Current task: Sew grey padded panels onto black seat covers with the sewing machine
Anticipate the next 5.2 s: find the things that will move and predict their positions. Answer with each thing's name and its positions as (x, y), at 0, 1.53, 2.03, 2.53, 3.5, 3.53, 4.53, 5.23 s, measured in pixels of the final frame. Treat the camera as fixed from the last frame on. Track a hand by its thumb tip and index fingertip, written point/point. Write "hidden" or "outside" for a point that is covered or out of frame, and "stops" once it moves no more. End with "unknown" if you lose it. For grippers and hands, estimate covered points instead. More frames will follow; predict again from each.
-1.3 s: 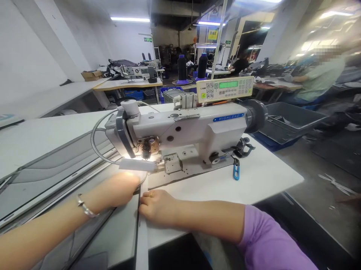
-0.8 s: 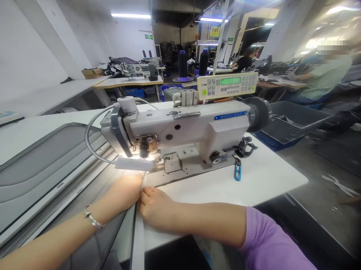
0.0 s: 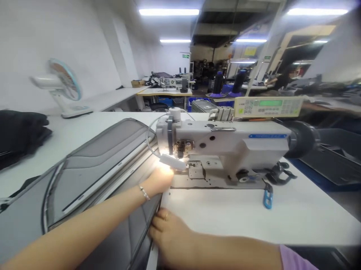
grey padded seat cover: (85, 199) hidden hidden (129, 186) (110, 201) (111, 201) (125, 175) (120, 181)

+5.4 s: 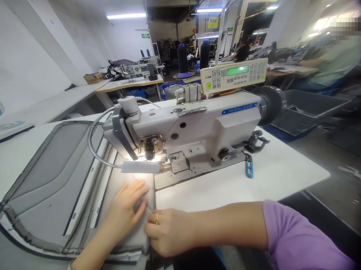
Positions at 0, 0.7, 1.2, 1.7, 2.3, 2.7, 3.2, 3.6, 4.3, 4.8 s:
grey padded seat cover: (76, 206) (89, 192) (87, 193) (83, 190) (88, 190) (87, 190) (90, 185) (92, 185) (89, 188) (92, 180)
left hand: (144, 201)/(149, 190) (146, 190)/(148, 189) (144, 203)/(153, 191) (150, 182)/(152, 177) (143, 215)/(153, 196) (147, 201)/(154, 188) (145, 228)/(150, 190) (144, 226)/(151, 191) (147, 219)/(154, 188) (147, 207)/(152, 182)
right hand: (154, 235)/(161, 239) (158, 228)/(162, 230) (158, 227)/(161, 227) (160, 211)/(160, 205) (160, 223)/(154, 214) (157, 209)/(154, 204) (164, 205)/(153, 189) (164, 201)/(150, 201) (162, 210)/(156, 199) (158, 201)/(156, 200)

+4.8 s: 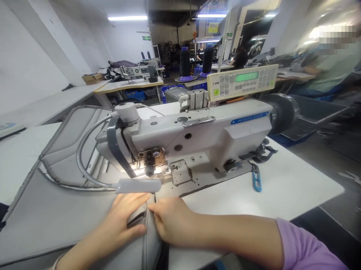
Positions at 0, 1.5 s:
right hand: (157, 222)/(155, 219) (154, 196)/(152, 195)

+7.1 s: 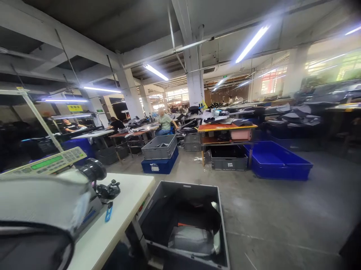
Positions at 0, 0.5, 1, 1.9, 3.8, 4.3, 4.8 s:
grey padded seat cover: hidden (112, 151) (174, 190) (161, 234) hidden hidden hidden

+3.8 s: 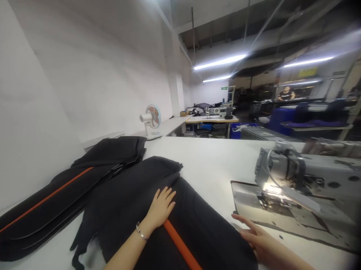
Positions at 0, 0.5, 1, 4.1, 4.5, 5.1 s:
black seat cover with orange stripe: (166, 221) (159, 228) (164, 240) hidden outside outside

